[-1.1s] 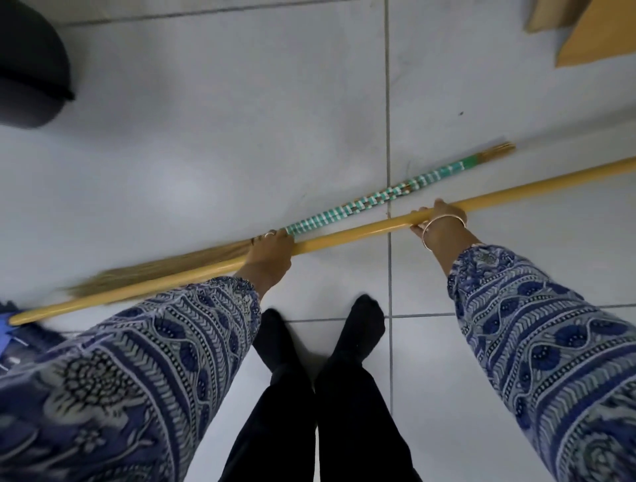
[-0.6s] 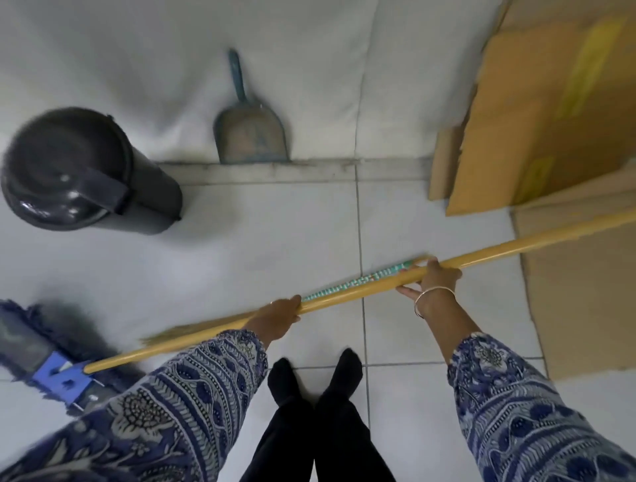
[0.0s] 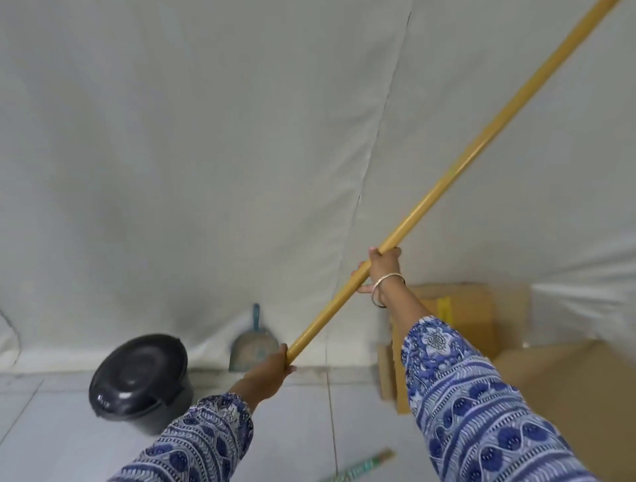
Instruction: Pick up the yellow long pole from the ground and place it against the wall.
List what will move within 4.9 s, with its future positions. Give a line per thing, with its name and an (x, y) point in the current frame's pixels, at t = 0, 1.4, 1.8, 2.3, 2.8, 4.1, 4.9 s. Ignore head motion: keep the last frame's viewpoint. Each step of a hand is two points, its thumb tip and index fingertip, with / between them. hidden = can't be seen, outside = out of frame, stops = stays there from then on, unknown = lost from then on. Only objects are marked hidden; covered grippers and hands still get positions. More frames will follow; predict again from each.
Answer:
blue mop with long yellow pole: (370, 264) outside outside outside (604, 217) (592, 221) (557, 335)
left hand: (292, 364)/(283, 350) outside outside (624, 282)/(621, 278) (598, 285)/(587, 285) (595, 276)/(582, 276) (592, 302)/(560, 297)
right hand: (372, 248)/(377, 251) outside outside outside outside outside/(632, 197) outside

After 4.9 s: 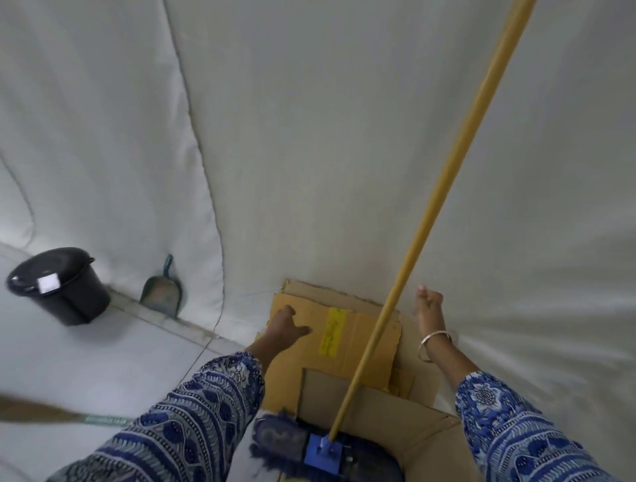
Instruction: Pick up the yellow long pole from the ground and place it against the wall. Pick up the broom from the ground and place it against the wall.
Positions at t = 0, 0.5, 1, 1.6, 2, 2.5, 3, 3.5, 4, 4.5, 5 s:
grass broom with green-white handle: (84, 418) (84, 418) (84, 418) (84, 418) (91, 415) (75, 396) (37, 323) (63, 294) (252, 416) (443, 467) (488, 454)
left hand: (310, 327)/(291, 310) (27, 348)/(29, 346) outside (88, 411)/(93, 403) (97, 424)/(109, 416) (82, 408)/(93, 404) (63, 340)/(71, 336) (110, 312)/(101, 303) (289, 420)/(295, 405) (438, 474)/(437, 467) (459, 460)/(459, 461)
right hand: (419, 285)/(418, 293) (241, 296)/(245, 320) (136, 332)/(128, 337) (156, 401)/(146, 404) unknown

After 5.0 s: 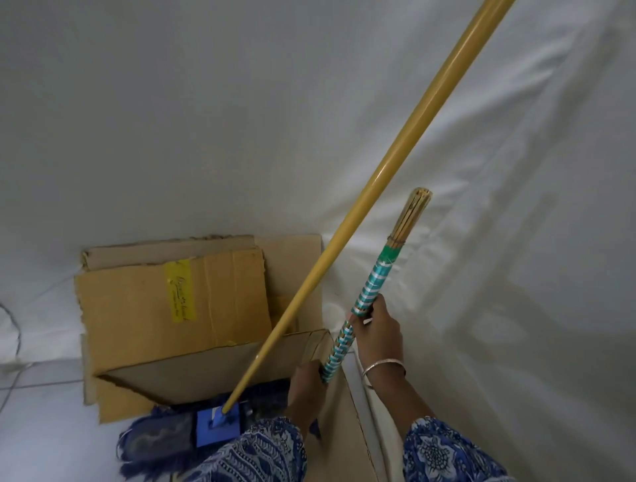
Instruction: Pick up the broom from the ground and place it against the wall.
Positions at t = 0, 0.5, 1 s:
grass broom with green-white handle: (330, 368) (329, 345) (322, 345)
left hand: (324, 375)/(326, 376) (321, 354)/(321, 355) (322, 350)/(319, 342)
right hand: (349, 309)/(359, 303) (337, 296)/(342, 293) (335, 297)/(345, 284)

